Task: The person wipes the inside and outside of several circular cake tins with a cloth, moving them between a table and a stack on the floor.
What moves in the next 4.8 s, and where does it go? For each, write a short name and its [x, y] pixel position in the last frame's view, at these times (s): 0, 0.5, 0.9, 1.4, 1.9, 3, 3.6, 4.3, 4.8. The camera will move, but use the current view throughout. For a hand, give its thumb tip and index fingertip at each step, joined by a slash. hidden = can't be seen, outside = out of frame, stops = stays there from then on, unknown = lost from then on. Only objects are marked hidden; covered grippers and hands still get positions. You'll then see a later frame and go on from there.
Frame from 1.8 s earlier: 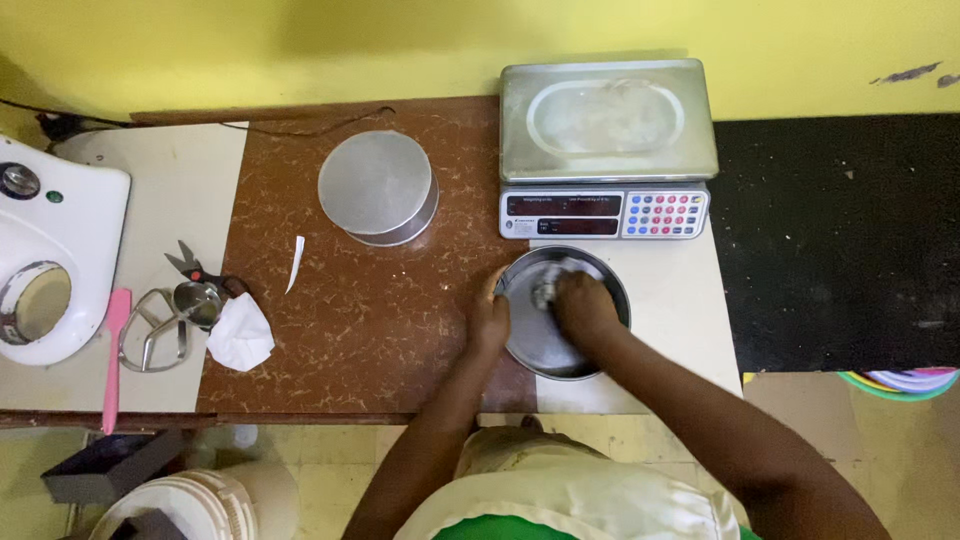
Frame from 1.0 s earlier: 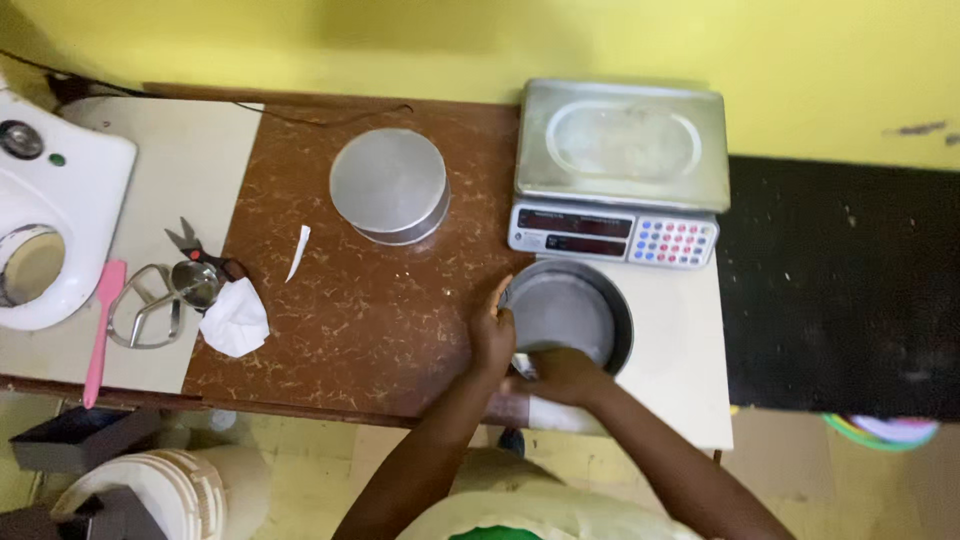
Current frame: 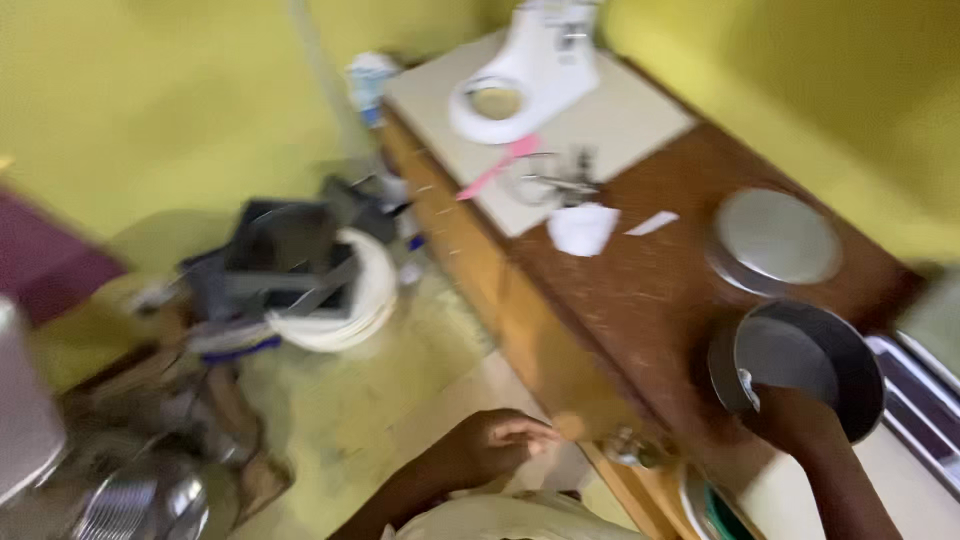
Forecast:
dark round cake tin: [798, 370] [290, 264] [231, 215] [213, 175] [249, 183] hidden hidden hidden hidden
silver round cake tin: [773, 241] hidden hidden hidden hidden [784, 241] [772, 312] [747, 335] [765, 346]
grey-white wiping cloth: [747, 390] [368, 302] [301, 266] [283, 253] [422, 302] outside [825, 391] [788, 362] [762, 356]
right hand: [734, 417]/[743, 394] [365, 308]/[379, 302] [315, 270]/[307, 263] [291, 260]/[291, 240] [421, 308]/[438, 307] outside [858, 365]/[862, 397] [755, 361]/[785, 363] [772, 377]/[762, 364]

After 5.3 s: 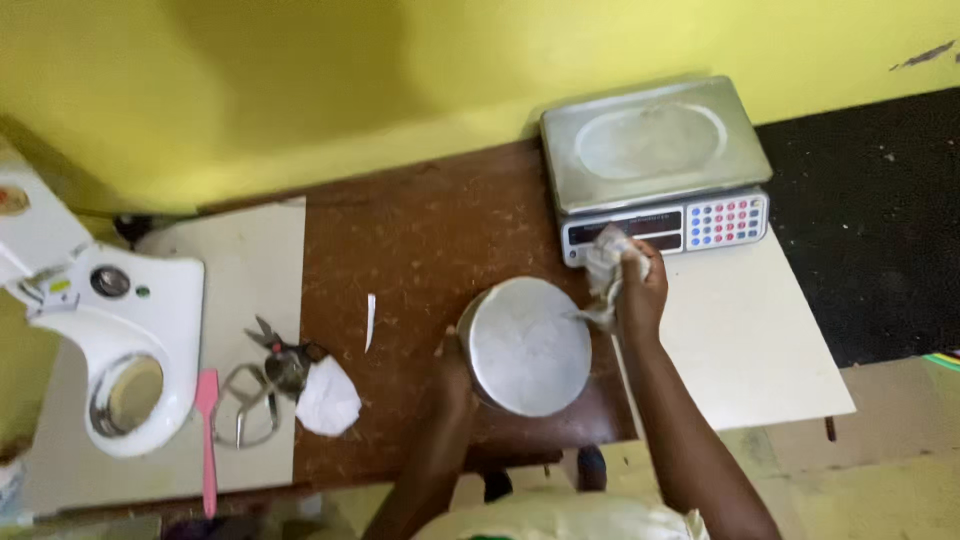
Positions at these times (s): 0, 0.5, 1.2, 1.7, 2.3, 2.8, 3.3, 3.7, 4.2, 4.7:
silver round cake tin: [525, 347] [537, 338] [531, 304] [553, 350] [572, 334] [556, 344] [590, 341] [563, 345] [556, 335] [517, 294]
grey-white wiping cloth: [607, 274] [478, 364] [522, 319] [582, 259] [527, 370] [640, 299] [608, 281] [603, 285] [648, 281] [549, 335]
left hand: [449, 328]/[473, 338] [496, 351]/[487, 338] [495, 329]/[519, 331] [501, 351]/[496, 386] [499, 316]/[521, 325] [446, 323]/[467, 357] [545, 326]/[556, 327] [520, 334]/[517, 362] [464, 326]/[469, 323] [407, 302]/[443, 278]
right hand: [620, 259]/[625, 244] [496, 336]/[494, 335] [525, 352]/[520, 326] [578, 259]/[560, 268] [509, 341]/[503, 317] [628, 274]/[606, 273] [583, 278]/[590, 273] [585, 300]/[581, 299] [622, 265]/[614, 257] [545, 343]/[550, 310]

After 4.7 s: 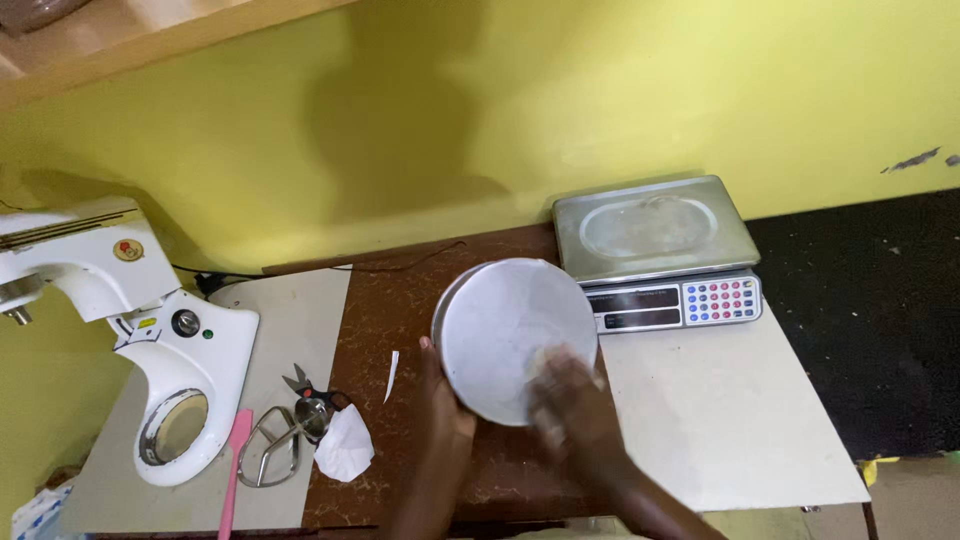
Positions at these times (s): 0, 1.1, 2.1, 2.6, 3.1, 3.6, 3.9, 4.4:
silver round cake tin: [514, 341] [530, 398] [558, 400] [565, 399] [565, 395] [569, 409] [549, 395] [568, 394]
grey-white wiping cloth: [547, 387] [584, 384] [568, 354] [552, 446] [580, 397] [575, 455] [543, 465] [550, 464]
left hand: [423, 343]/[458, 330] [457, 377]/[478, 376] [523, 394]/[510, 349] [545, 391]/[544, 349] [541, 395]/[551, 350] [531, 383]/[543, 342] [524, 412]/[516, 365] [533, 413]/[534, 366]
right hand: [545, 396]/[547, 362] [557, 393]/[574, 383] [574, 382]/[573, 371] [564, 483]/[561, 450] [595, 419]/[592, 407] [598, 490]/[589, 455] [523, 474]/[518, 445] [540, 472]/[542, 445]

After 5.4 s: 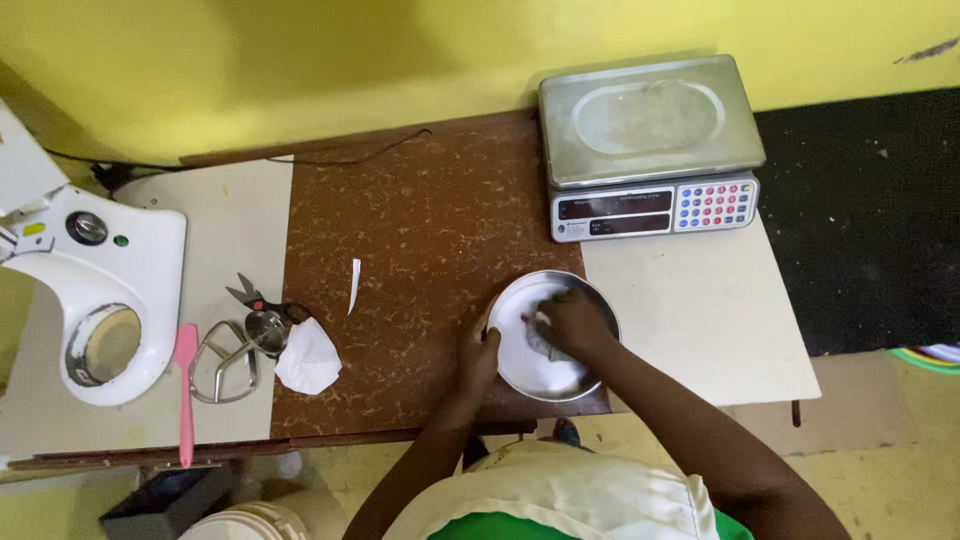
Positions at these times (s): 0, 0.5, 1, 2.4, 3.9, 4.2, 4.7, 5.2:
grey-white wiping cloth: [543, 332] [534, 303] [556, 291] [521, 374] hidden [533, 306] [506, 339] [499, 312]
left hand: [495, 328]/[495, 295] [501, 336]/[504, 298] [496, 329]/[497, 293] [496, 297]/[502, 279] [493, 318]/[494, 315] [490, 312]/[502, 294] [487, 315]/[494, 294] [485, 332]/[486, 314]
right hand: [534, 330]/[537, 317] [545, 317]/[541, 297] [563, 319]/[565, 297] [508, 345]/[514, 335] [510, 352]/[518, 345] [533, 331]/[534, 327] [510, 349]/[512, 347] [501, 312]/[507, 297]

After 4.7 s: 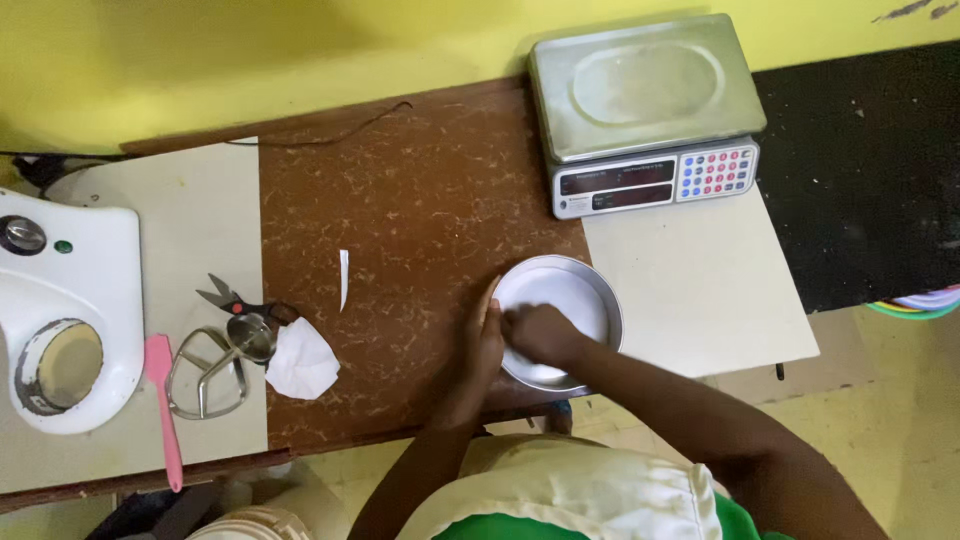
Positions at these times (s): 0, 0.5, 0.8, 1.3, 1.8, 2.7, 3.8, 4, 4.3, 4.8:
silver round cake tin: [555, 322] [556, 309] [558, 325] [581, 311] [575, 324] [587, 312] [573, 309] [547, 338] [427, 456] outside
grey-white wiping cloth: [510, 320] [500, 293] [499, 321] [525, 295] [515, 321] [552, 286] [627, 352] [645, 368] [580, 356] outside
left hand: [492, 298]/[497, 275] [492, 315]/[489, 296] [491, 296]/[499, 274] [533, 337]/[520, 321] [504, 321]/[502, 307] [525, 312]/[526, 280] [474, 332]/[480, 316] [443, 374]/[462, 353] [318, 531]/[355, 479] outside
right hand: [515, 330]/[516, 327] [503, 293]/[507, 276] [500, 330]/[500, 318] [524, 285]/[531, 280] [511, 305]/[520, 296] [565, 322]/[539, 309] [585, 373]/[564, 342] [600, 353]/[562, 315] [563, 350]/[565, 336] outside

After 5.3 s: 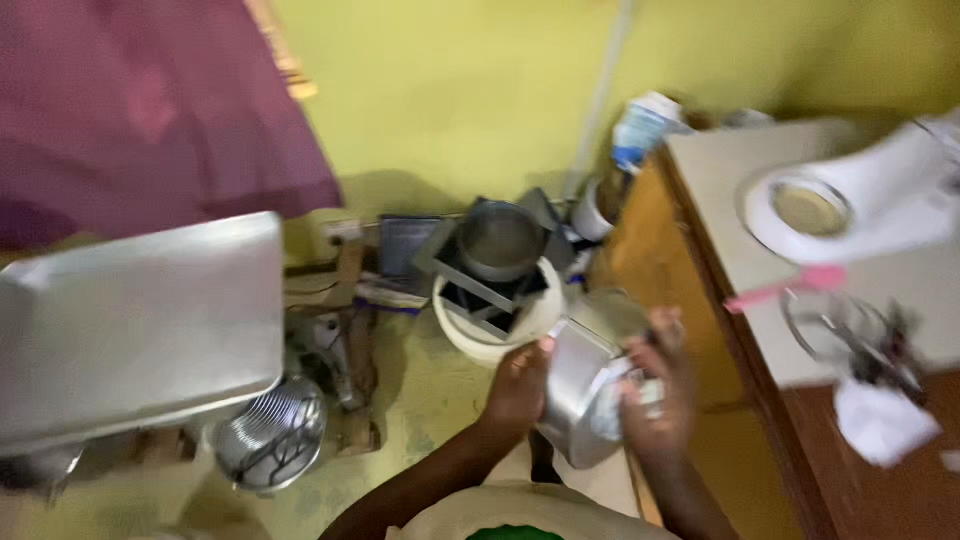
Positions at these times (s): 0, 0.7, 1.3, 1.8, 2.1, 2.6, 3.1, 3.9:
silver round cake tin: [597, 376] [223, 283] [136, 344] [139, 346] [131, 329] hidden hidden hidden
grey-white wiping cloth: [627, 397] [517, 337] [409, 339] [430, 343] [457, 348] [543, 264] hidden hidden
left hand: [548, 338]/[540, 373] [279, 294]/[265, 311] [194, 350]/[181, 368] [211, 353]/[182, 344] [211, 332]/[170, 313] [541, 308]/[540, 251] unknown
right hand: [626, 382]/[631, 344] [519, 313]/[512, 316] [401, 311]/[408, 323] [429, 312]/[432, 322] [463, 324]/[460, 326] [545, 258]/[528, 240] [711, 410]/[693, 396] [829, 424]/[850, 417]

